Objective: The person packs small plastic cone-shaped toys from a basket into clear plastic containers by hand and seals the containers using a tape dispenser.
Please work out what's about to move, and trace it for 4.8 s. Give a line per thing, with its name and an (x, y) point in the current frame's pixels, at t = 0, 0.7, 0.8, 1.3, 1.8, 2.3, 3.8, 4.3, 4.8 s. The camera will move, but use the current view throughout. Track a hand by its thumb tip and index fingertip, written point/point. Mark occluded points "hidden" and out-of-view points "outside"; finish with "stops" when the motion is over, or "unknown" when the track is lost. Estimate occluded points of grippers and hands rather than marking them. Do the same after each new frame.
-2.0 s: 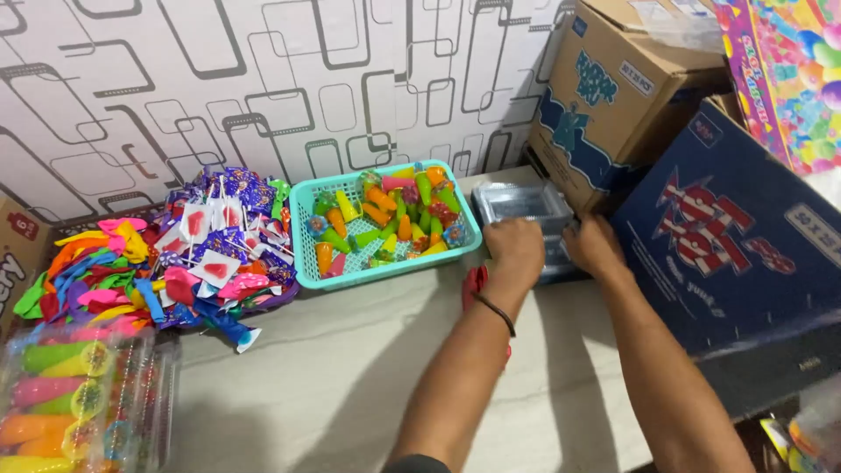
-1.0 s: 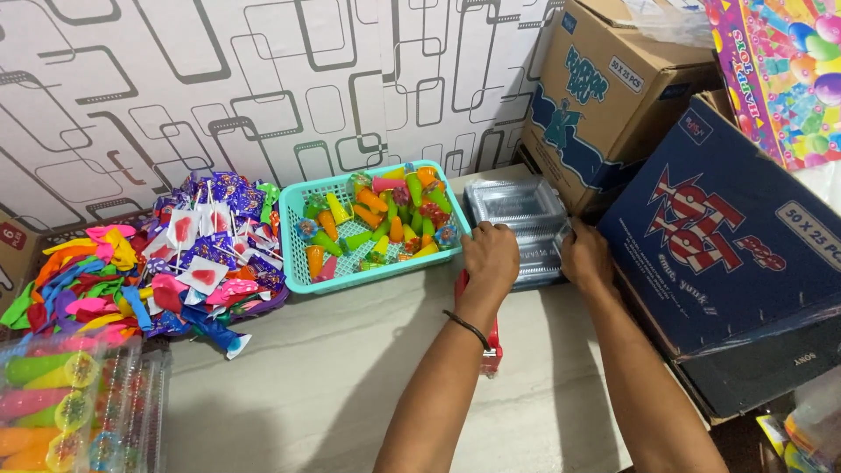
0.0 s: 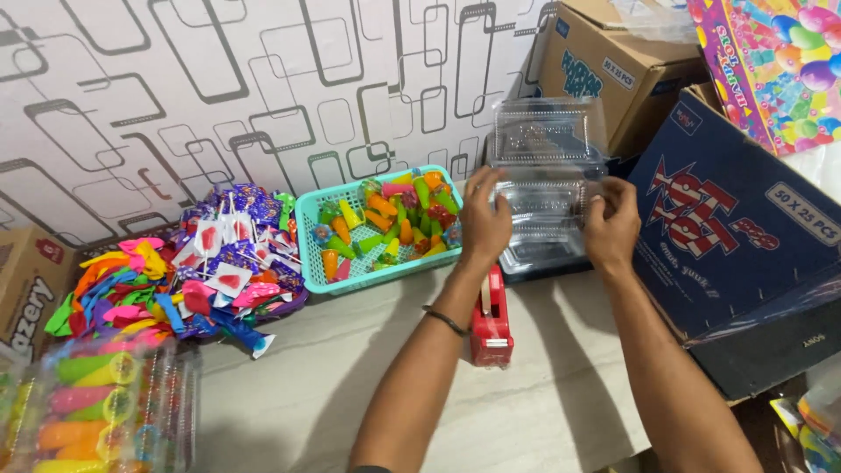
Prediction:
clear plastic clamshell container: (547, 168) (360, 375) (359, 373) (354, 361) stops
green cone toy: hidden hidden hidden hidden hidden hidden (404, 237) (347, 367) (334, 390)
left hand: (499, 198)/(503, 172) (320, 413)/(319, 382) (321, 411)/(319, 380) (321, 403)/(309, 369) (333, 398)/(320, 359) (341, 404)/(314, 353) (387, 249)/(391, 222) (319, 367)/(332, 352) (308, 382)/(318, 376)
right hand: (600, 199)/(609, 180) (425, 410)/(428, 353) (421, 404)/(429, 349) (410, 376)/(422, 326) (407, 365)/(398, 330) (384, 371)/(390, 333) (408, 255)/(413, 234) (343, 393)/(340, 375) (327, 419)/(331, 401)

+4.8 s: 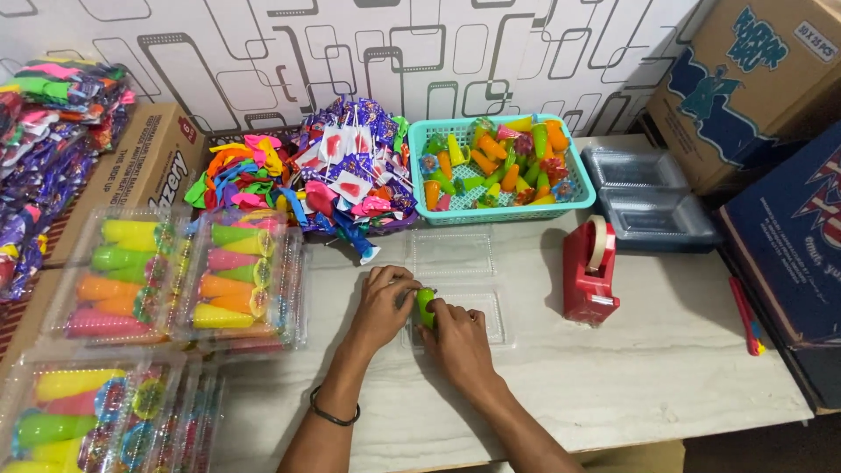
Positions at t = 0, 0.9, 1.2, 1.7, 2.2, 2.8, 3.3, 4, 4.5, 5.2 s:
green cone toy with blue top: (473, 183) (473, 183) (473, 183) (478, 177) (470, 181) (474, 173) (453, 299) (447, 308) stops
left hand: (411, 292)/(420, 288) (413, 292)/(415, 290) (414, 280)/(415, 279) (463, 199)/(462, 188) (468, 191)/(468, 185) (456, 180)/(467, 157) (436, 291)/(441, 280) (427, 294)/(438, 290) stops
right hand: (423, 328)/(429, 313) (427, 324)/(427, 301) (425, 328)/(424, 306) (479, 180)/(478, 164) (480, 189)/(470, 172) (477, 192)/(484, 178) (453, 318)/(458, 295) (447, 326)/(452, 310) stops

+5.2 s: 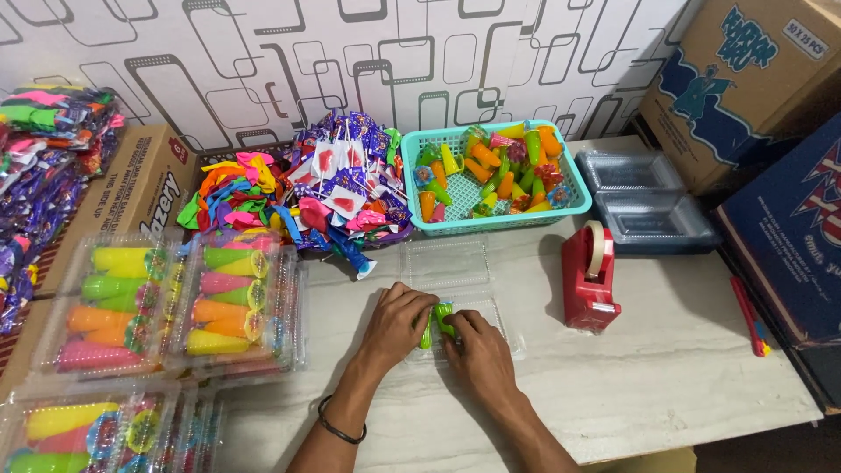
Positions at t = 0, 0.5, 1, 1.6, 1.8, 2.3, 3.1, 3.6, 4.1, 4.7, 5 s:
orange cone toy with blue top: (549, 142) (549, 142) (549, 142) (549, 142) (550, 142) (552, 149) (467, 305) (469, 310) (476, 317) stops
left hand: (428, 308)/(438, 299) (433, 308)/(439, 296) (472, 229)/(477, 222) (537, 142)/(542, 124) (535, 142)/(540, 128) (536, 149)/(539, 141) (454, 320)/(458, 308) (461, 331)/(462, 318) (442, 314)/(451, 301) (447, 317)/(453, 300) (460, 309)/(461, 301)
right hand: (451, 338)/(446, 323) (449, 329)/(450, 317) (544, 243)/(545, 231) (559, 159)/(559, 136) (558, 158)/(553, 138) (566, 165)/(563, 135) (489, 311)/(487, 293) (470, 312)/(476, 289) (476, 325)/(484, 296) (476, 334)/(484, 313) (481, 337)/(489, 333)

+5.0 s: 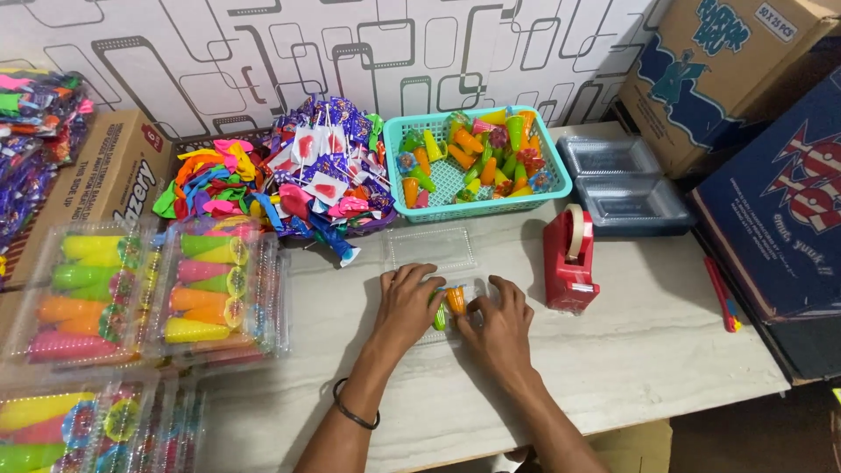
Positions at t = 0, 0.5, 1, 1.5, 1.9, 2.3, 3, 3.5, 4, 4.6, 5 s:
lime green cone toy: (515, 133) (515, 133) (515, 133) (515, 133) (515, 133) (515, 128) (519, 100) (486, 230) (479, 294) (477, 297) (474, 299)
left hand: (443, 292)/(444, 284) (440, 288)/(441, 287) (441, 288)/(444, 287) (442, 288)/(442, 275) (481, 177)/(479, 152) (512, 154)/(509, 109) (508, 102)/(512, 83) (470, 222)/(472, 217) (467, 280)/(472, 279) (467, 283)/(466, 282) (457, 292)/(453, 284)
right hand: (463, 319)/(471, 314) (458, 312)/(466, 316) (458, 311)/(466, 314) (458, 311)/(472, 288) (534, 158)/(540, 141) (513, 149)/(531, 108) (528, 122)/(530, 110) (496, 257)/(502, 238) (481, 320)/(489, 315) stops

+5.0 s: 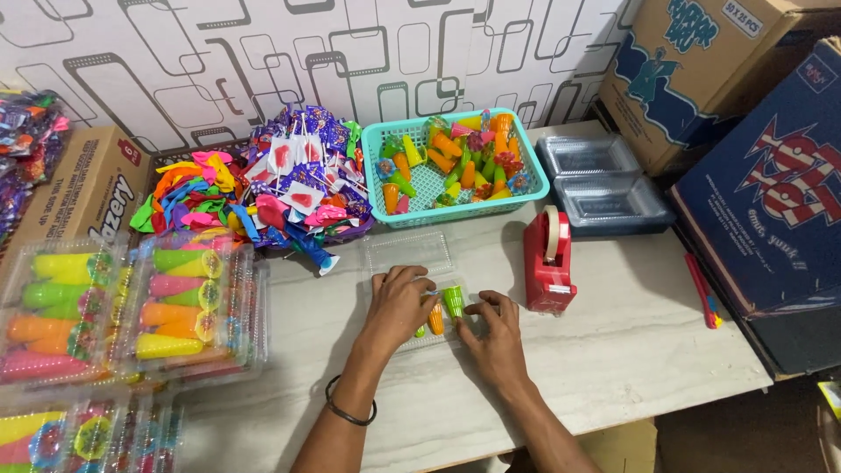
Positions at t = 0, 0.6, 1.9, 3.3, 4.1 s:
orange cone toy with pink top: (499, 179) (499, 179) (478, 180) (408, 317) (405, 322)
left hand: (437, 296)/(434, 287) (437, 293)/(437, 289) (460, 177)/(466, 166) (405, 340)/(400, 309) (401, 348)/(395, 321)
right hand: (460, 323)/(466, 312) (460, 323)/(465, 314) (470, 170)/(475, 171) (405, 341)/(405, 315) (407, 344)/(403, 324)

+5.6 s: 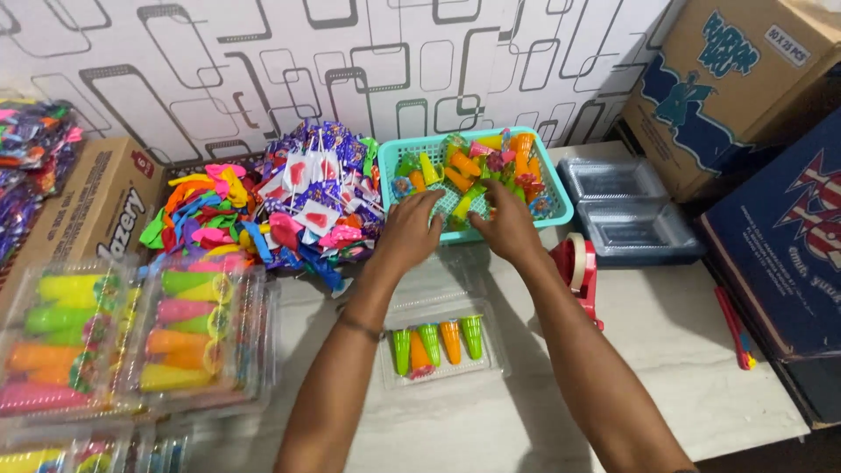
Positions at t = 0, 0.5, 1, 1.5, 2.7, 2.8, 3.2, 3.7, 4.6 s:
yellow cone toy: (461, 209) (462, 210) (461, 198) (444, 343) (439, 344) (439, 344) (439, 345) (439, 344) hidden
left hand: (438, 215)/(448, 191) (441, 218)/(456, 205) (450, 232)/(457, 196) (442, 369)/(440, 338) (440, 368)/(442, 347) (441, 368)/(442, 347) (439, 368)/(443, 349) (441, 368)/(440, 343) (507, 186)/(511, 168)
right hand: (466, 215)/(479, 181) (467, 216)/(460, 201) (464, 226)/(459, 200) (450, 371)/(454, 344) (448, 369)/(447, 346) (450, 369)/(447, 346) (450, 366)/(446, 346) (450, 365)/(449, 344) (527, 178)/(517, 163)

